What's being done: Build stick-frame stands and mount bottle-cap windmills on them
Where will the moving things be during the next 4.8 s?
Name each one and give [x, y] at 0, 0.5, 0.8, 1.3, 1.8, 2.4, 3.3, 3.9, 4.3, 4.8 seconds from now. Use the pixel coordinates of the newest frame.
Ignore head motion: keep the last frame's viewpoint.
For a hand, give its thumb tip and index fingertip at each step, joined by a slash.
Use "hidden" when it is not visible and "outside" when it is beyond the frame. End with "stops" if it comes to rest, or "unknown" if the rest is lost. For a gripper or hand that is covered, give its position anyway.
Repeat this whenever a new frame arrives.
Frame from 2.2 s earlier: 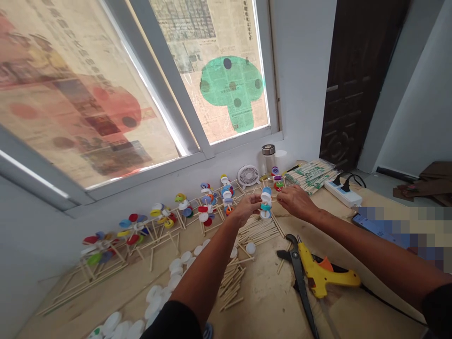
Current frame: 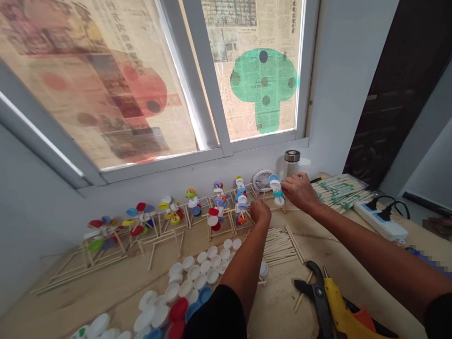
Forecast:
right hand: [282, 187]/[284, 191] [277, 188]/[279, 191] [277, 187]/[277, 190] [275, 193]/[277, 187] [276, 194]/[276, 188] [277, 194]/[276, 188] [278, 187]/[278, 188] [285, 192]/[284, 191] [277, 205]/[283, 199] [276, 205]/[283, 202]

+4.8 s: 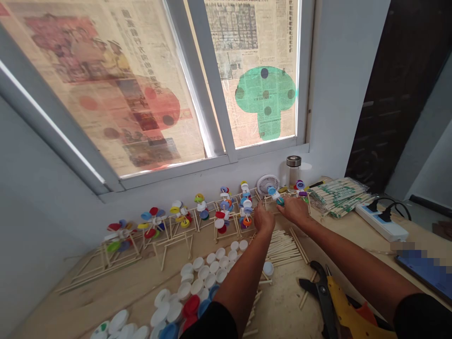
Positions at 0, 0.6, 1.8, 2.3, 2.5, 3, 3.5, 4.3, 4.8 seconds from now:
left hand: [269, 207]/[264, 204] [269, 207]/[264, 205] [276, 212]/[275, 210] [265, 305]/[281, 280] unknown
right hand: [279, 208]/[286, 205] [278, 208]/[283, 205] [291, 209]/[293, 207] outside/[273, 305] outside outside outside outside outside

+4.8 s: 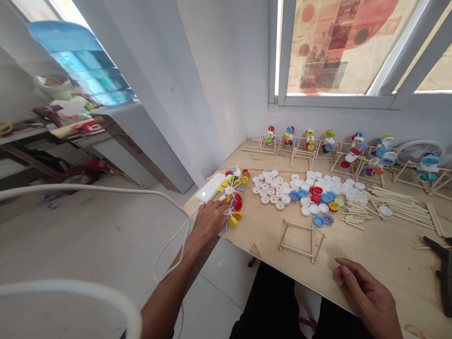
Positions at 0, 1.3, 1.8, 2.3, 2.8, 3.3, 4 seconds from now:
yellow, red and blue bottle-cap windmill: [227, 214] [240, 219] [297, 249] [315, 250] [292, 225] [281, 203] [283, 201]
wooden axle stick: hidden hidden [295, 244] [298, 242] [316, 237] [322, 216] [303, 212]
left hand: [226, 217]/[231, 210] [242, 221]/[239, 214] [295, 252]/[291, 237] [303, 251]/[304, 237] [297, 227]/[291, 217] [280, 202]/[278, 203] [285, 203]/[284, 199]
right hand: [342, 270]/[336, 264] [342, 269]/[335, 263] [322, 258]/[313, 246] [332, 249]/[323, 253] [337, 248]/[328, 251] [341, 233]/[333, 240] [324, 223]/[316, 226]

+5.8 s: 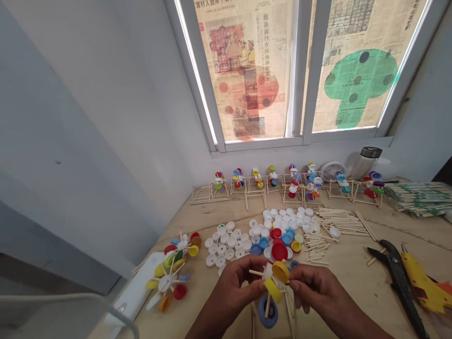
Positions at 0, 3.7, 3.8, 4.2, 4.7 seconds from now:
yellow, red and blue bottle-cap windmill: [273, 281] hidden [318, 275] [321, 253] [319, 247]
wooden axle stick: [268, 276] hidden [303, 264] [307, 240] [308, 238]
left hand: [272, 284]/[271, 264] [256, 184]/[257, 181] [260, 185]/[262, 181] [297, 219]/[298, 224] [300, 238]/[300, 237]

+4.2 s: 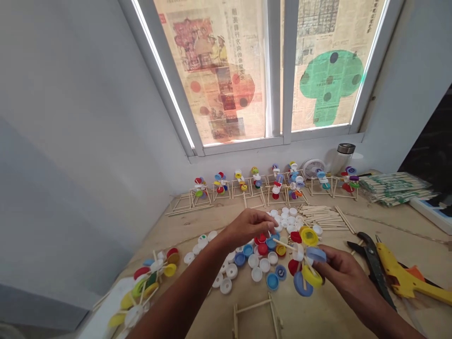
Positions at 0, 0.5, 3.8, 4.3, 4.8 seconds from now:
yellow, red and blue bottle-cap windmill: [304, 259] [301, 252] [256, 189] stops
left hand: [277, 227]/[279, 231] [281, 247]/[282, 245] [246, 191]/[244, 190] [245, 191]/[244, 190] [239, 185]/[239, 186]
right hand: [306, 261]/[313, 274] [305, 253]/[304, 263] unknown

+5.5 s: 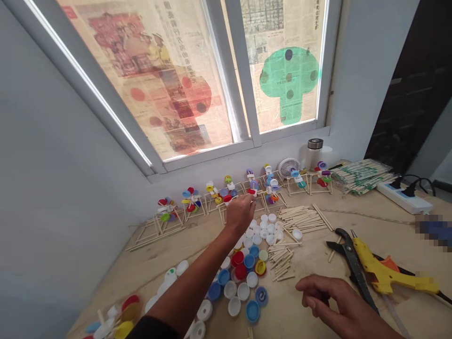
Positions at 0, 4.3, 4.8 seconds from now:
left hand: [253, 205]/[255, 204] [267, 202]/[269, 201] [272, 200]/[269, 195]
right hand: [310, 300]/[298, 292] [279, 202]/[281, 198] [279, 202]/[281, 198]

